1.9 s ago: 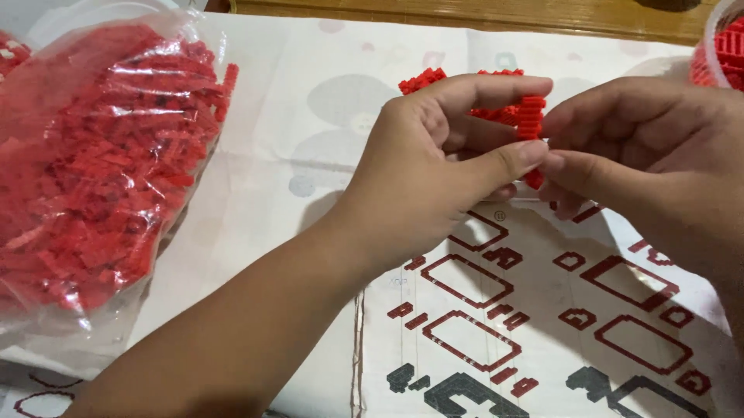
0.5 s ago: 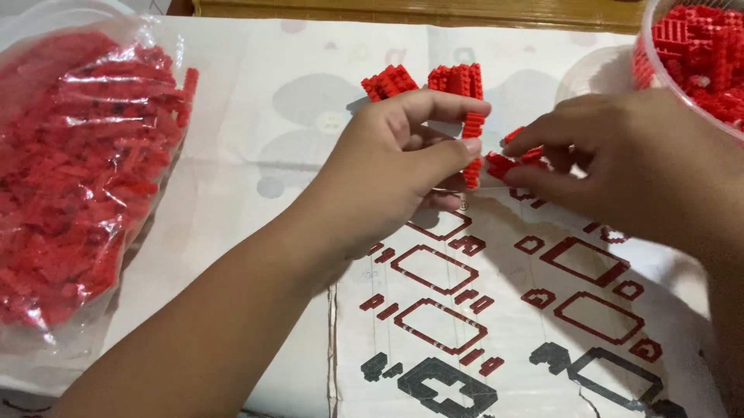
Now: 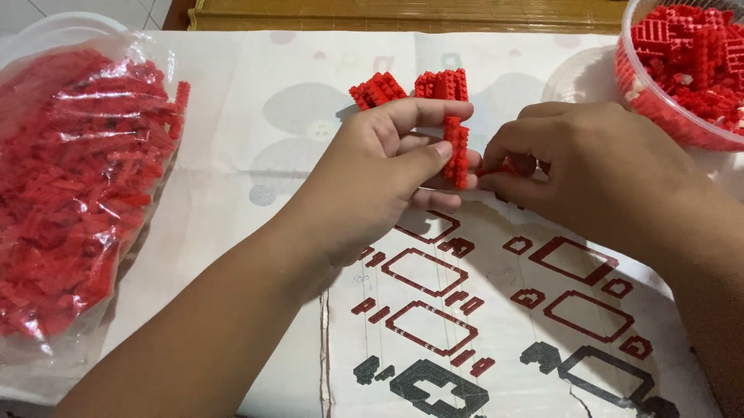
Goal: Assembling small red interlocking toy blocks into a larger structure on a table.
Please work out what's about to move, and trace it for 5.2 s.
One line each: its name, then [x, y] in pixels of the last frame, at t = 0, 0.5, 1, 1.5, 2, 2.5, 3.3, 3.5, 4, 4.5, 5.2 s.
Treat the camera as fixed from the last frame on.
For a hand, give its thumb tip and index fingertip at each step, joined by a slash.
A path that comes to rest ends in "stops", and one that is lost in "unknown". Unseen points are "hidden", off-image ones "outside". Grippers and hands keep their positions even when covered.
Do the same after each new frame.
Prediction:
red block assembly: [457, 152] [457, 142] [450, 143] [470, 141] [472, 134] [480, 142] [478, 137] [476, 126] stops
small red brick: hidden hidden [501, 130] [512, 123] [504, 125] [487, 123] [481, 126] hidden hidden hidden hidden
left hand: [443, 150]/[473, 113] [442, 146]/[468, 92] [456, 164]/[468, 102] [468, 173]/[478, 107] [463, 162]/[478, 96] [455, 147]/[482, 130] [460, 149]/[474, 129] [448, 139]/[472, 114] [449, 139]/[470, 118] stops
right hand: [496, 185]/[500, 169] [504, 179]/[511, 157] [514, 143]/[508, 115] [528, 131]/[522, 102] [529, 126]/[512, 103] [494, 159]/[502, 134] [494, 157]/[497, 131] [496, 150]/[502, 125] stops

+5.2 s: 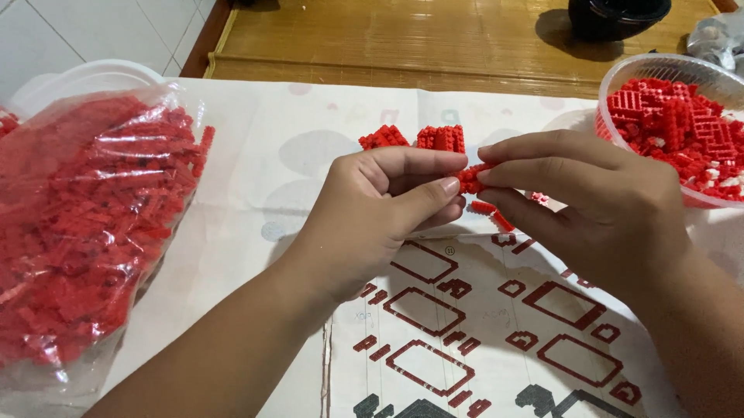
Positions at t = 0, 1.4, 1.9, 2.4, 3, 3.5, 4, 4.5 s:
red block assembly: [470, 180] [463, 176] [459, 176] [487, 189] [489, 177] [487, 178] stops
left hand: [449, 190]/[463, 167] [451, 194]/[455, 171] [455, 193]/[453, 166] [462, 198]/[454, 175] [465, 208]/[456, 172] [463, 210]/[455, 177] [463, 213]/[453, 181] [459, 211]/[440, 180]
right hand: [492, 197]/[493, 177] [485, 189]/[490, 178] [485, 197]/[488, 166] [490, 206]/[491, 171] [536, 179]/[509, 149] [535, 183]/[506, 152] [531, 184]/[504, 153] [521, 183]/[501, 157]

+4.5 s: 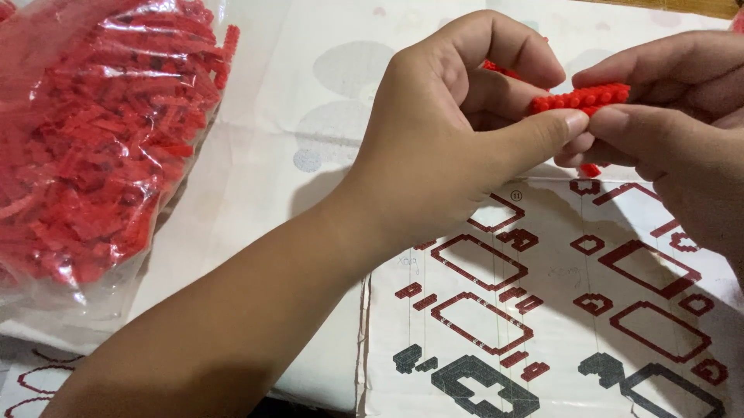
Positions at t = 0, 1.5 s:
red block assembly: [581, 100] [552, 47]
left hand: [569, 128]/[549, 82] [545, 77]/[519, 11]
right hand: [618, 112]/[594, 78] [611, 129]/[619, 96]

